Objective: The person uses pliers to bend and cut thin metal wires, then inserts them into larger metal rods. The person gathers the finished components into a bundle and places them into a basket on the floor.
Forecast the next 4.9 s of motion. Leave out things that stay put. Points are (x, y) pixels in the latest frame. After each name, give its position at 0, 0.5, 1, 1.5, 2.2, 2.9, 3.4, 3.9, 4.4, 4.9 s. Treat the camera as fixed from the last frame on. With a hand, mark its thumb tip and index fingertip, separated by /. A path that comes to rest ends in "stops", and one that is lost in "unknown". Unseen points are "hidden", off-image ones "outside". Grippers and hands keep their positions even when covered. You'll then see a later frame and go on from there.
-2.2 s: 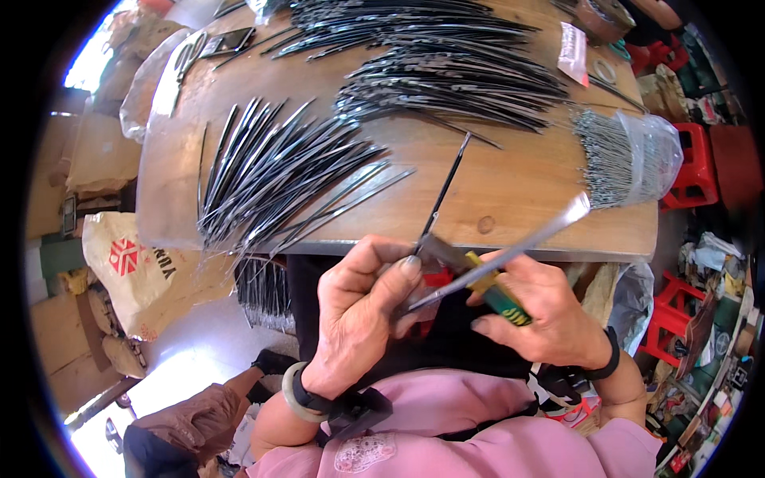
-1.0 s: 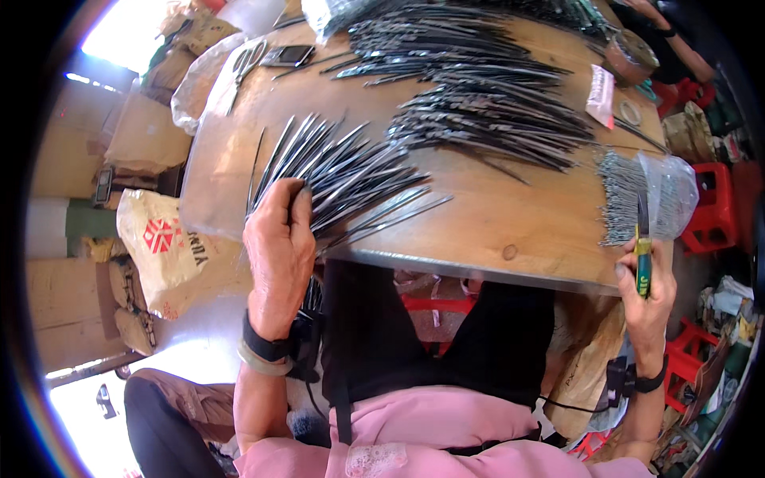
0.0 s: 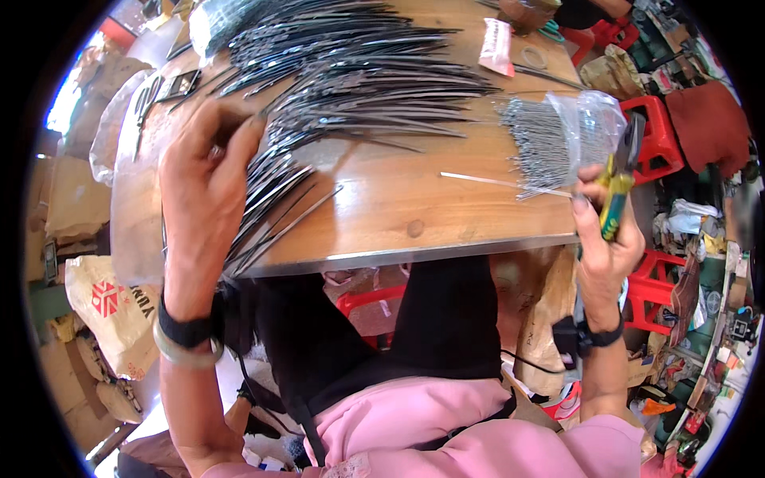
yellow and green pliers: (619, 179) (545, 224) (565, 228) (421, 286) (422, 294) (459, 311) (427, 258) (506, 154) (549, 136) (652, 180)
hinged black metal rib: (281, 98) (372, 266) (361, 329) (358, 317) (396, 291) (417, 328) (295, 225) hidden hidden hidden
thin silver wire: (508, 184) (482, 246) (450, 310) (409, 327) hidden hidden hidden hidden hidden hidden
left hand: (252, 129)/(251, 131) (342, 327)/(363, 270) (393, 349)/(395, 339) (389, 364)/(393, 358) (411, 319)/(420, 320) (391, 324)/(398, 300) (300, 270)/(303, 253) (239, 232)/(226, 198) (311, 120)/(316, 107) (247, 140)/(251, 110)
right hand: (584, 197)/(588, 189) (562, 265)/(550, 249) (517, 280)/(520, 265) (457, 303)/(448, 284) (457, 299)/(447, 287) (463, 348)/(456, 317) (447, 295)/(448, 262) (544, 181)/(536, 163) (585, 179)/(583, 158) (624, 202)/(624, 187)

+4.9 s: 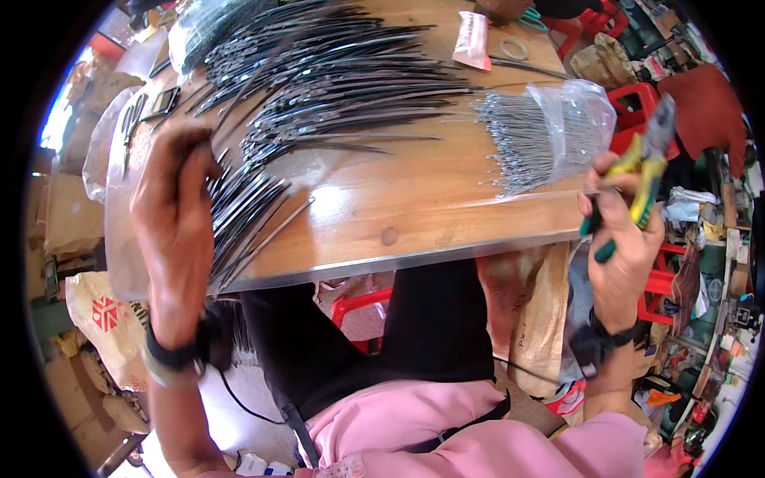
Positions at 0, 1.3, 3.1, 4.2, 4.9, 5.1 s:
yellow and green pliers: (641, 171) (541, 196) (429, 316) (464, 160) (586, 183) (561, 198)
hinged black metal rib: (245, 90) (358, 286) (376, 339) (246, 214) hidden hidden
hinged black metal rib: hidden hidden hidden hidden (345, 102) (326, 95)
thin silver wire: hidden hidden hidden hidden (524, 203) (509, 220)
left hand: (213, 161)/(214, 131) (375, 328)/(374, 319) (365, 315)/(367, 312) (236, 242)/(224, 213) (265, 107)/(267, 95) (243, 98)/(250, 82)
right hand: (610, 197)/(610, 181) (510, 257)/(508, 240) (437, 359)/(426, 322) (512, 183)/(505, 165) (572, 210)/(567, 197) (576, 223)/(561, 202)

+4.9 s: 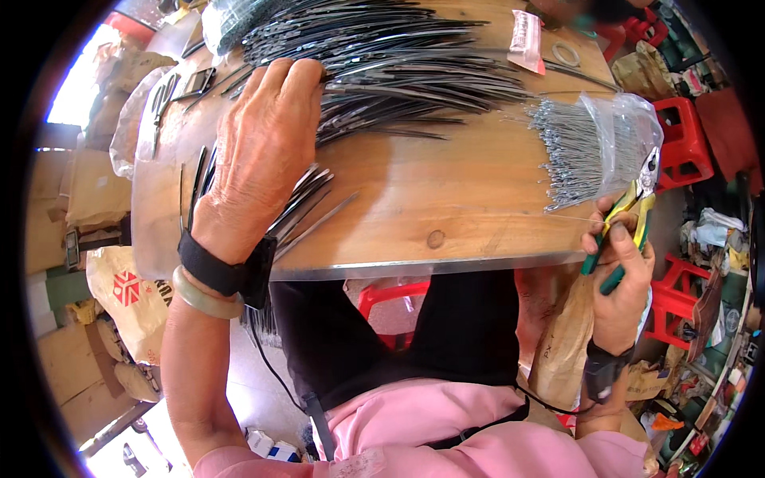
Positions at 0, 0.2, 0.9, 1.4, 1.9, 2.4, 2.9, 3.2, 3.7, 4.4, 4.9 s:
yellow and green pliers: (633, 206) (607, 217) (592, 209) (640, 229) (657, 245) (454, 291) (453, 301) (472, 315) (472, 327) (497, 234) (604, 215)
hinged black metal rib: (400, 96) (383, 87) (302, 80) (378, 260) (372, 294) (407, 304) (419, 313) (420, 293) (436, 344) (271, 206) hidden
hinged black metal rib: hidden hidden (321, 109) (363, 161) stops
thin silver wire: (571, 217) (555, 233) (493, 288) (506, 314) (500, 305) (439, 329) (424, 349) hidden hidden hidden hidden
left hand: (314, 93)/(317, 81) (290, 82)/(299, 65) (214, 141)/(230, 130) (396, 343)/(417, 300) (414, 338)/(413, 326) (419, 364)/(419, 362) (418, 336)/(435, 321) (430, 328)/(441, 328) (411, 320)/(420, 318) (238, 230)/(232, 221) (261, 150)/(258, 140)
right hand: (618, 231)/(613, 217) (619, 245)/(606, 221) (586, 252)/(582, 239) (612, 281)/(612, 257) (593, 291)/(600, 272) (485, 312)/(480, 295) (488, 318)/(479, 304) (498, 312)/(494, 301) (474, 360)/(472, 332) (477, 275)/(493, 252) (563, 255)/(564, 244)

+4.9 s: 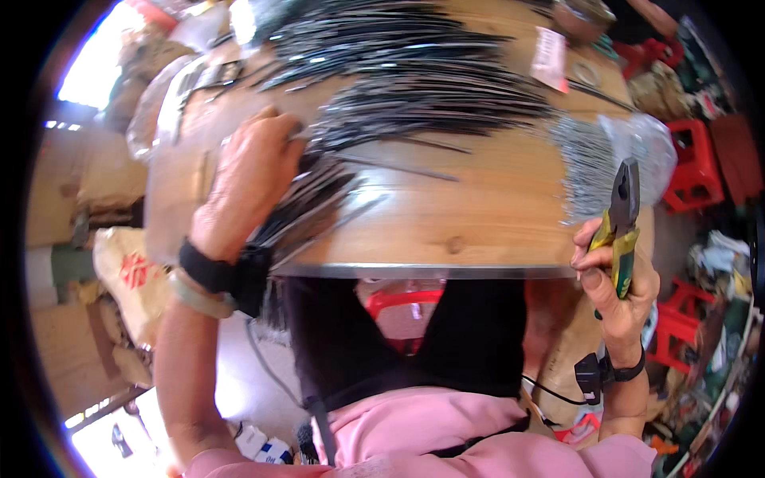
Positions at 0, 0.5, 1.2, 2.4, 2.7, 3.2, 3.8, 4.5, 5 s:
yellow and green pliers: (620, 233) (570, 165) (723, 215) (522, 279) (481, 285) (455, 317) (481, 324) (488, 268) (605, 224)
hinged black metal rib: (394, 167) (399, 166) (430, 153) (400, 293) (401, 302) (441, 287) (447, 353) (251, 189) hidden
left hand: (295, 143)/(292, 133) (308, 137)/(307, 135) (333, 207)/(332, 212) (434, 346)/(436, 340) (432, 352)/(437, 345) (446, 337)/(456, 333) (418, 317)/(425, 313) (243, 208)/(241, 202) (358, 118)/(355, 110)
right hand: (580, 269)/(581, 259) (585, 197)/(584, 180) (676, 215)/(687, 206) (515, 309)/(523, 289) (511, 314)/(511, 292) (497, 327)/(487, 314) (483, 358)/(483, 328) (467, 311)/(479, 280) (568, 254)/(575, 248)

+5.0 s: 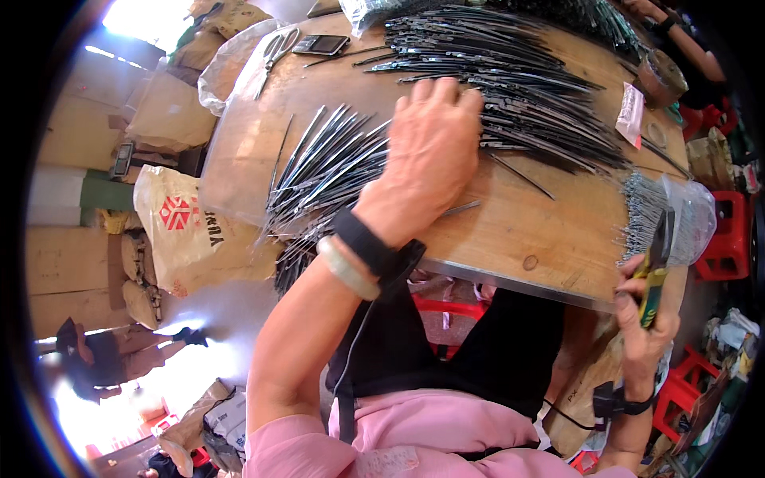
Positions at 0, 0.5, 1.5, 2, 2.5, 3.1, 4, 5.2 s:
yellow and green pliers: (654, 272) (647, 237) (696, 236) (717, 203) (720, 284) (656, 288) (518, 296) (516, 334)
hinged black metal rib: hidden hidden hidden (499, 187) (518, 209) (455, 295) (467, 312) (488, 338)
thin silver wire: hidden hidden hidden hidden hidden (554, 326) (494, 333) hidden
left hand: (469, 125)/(467, 116) (475, 133)/(483, 124) (484, 152)/(492, 134) (441, 200)/(438, 194) (440, 282)/(441, 275) (484, 337)/(486, 324) (462, 356)/(474, 346) (475, 316)/(477, 318)
right hand: (620, 292)/(626, 288) (656, 257)/(655, 233) (689, 235)/(699, 214) (706, 229)/(716, 211) (707, 297)/(709, 281) (626, 323)/(624, 313) (540, 332)/(541, 308) (513, 376)/(521, 344)

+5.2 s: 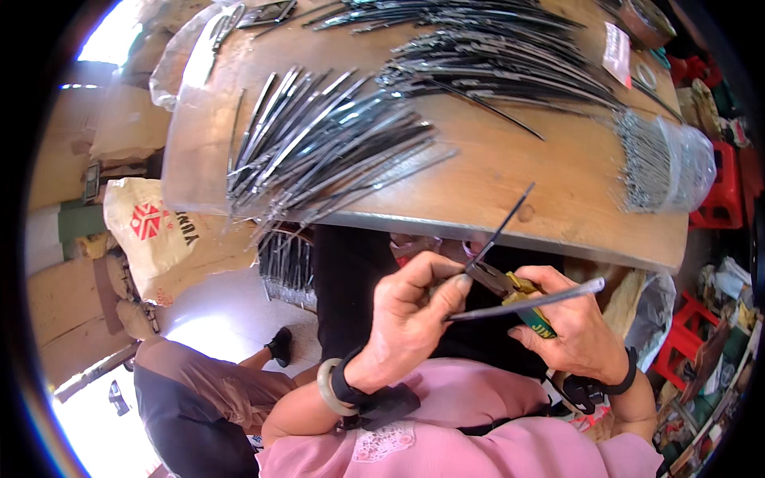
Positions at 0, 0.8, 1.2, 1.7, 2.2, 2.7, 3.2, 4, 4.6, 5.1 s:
yellow and green pliers: (514, 294) (576, 234) (697, 181) (604, 140) (747, 238) (666, 258) (688, 239) (541, 258) (509, 285) (545, 290)
hinged black metal rib: (484, 305) (322, 133) hidden hidden hidden hidden hidden hidden hidden hidden
hinged black metal rib: hidden hidden hidden hidden (502, 83) (364, 124) (446, 256) (463, 269) (496, 251) (490, 287)
thin silver wire: hidden hidden hidden hidden (661, 218) (611, 252) (556, 283) (516, 296) hidden hidden
left hand: (467, 282)/(468, 283) (284, 151)/(282, 146) (419, 73)/(416, 56) (434, 81)/(437, 70) (427, 78)/(421, 83) (366, 259)/(379, 205) (481, 312)/(481, 291) (481, 324)/(479, 320) (500, 309)/(504, 302) (471, 280)/(473, 272)
right hand: (517, 340)/(522, 305) (556, 285)/(562, 263) (669, 206)/(668, 199) (632, 175)/(630, 162) (704, 244)/(707, 233) (676, 282)/(669, 269) (643, 278)/(646, 262) (564, 294)/(570, 268) (549, 309)/(548, 291) (532, 334)/(535, 299)

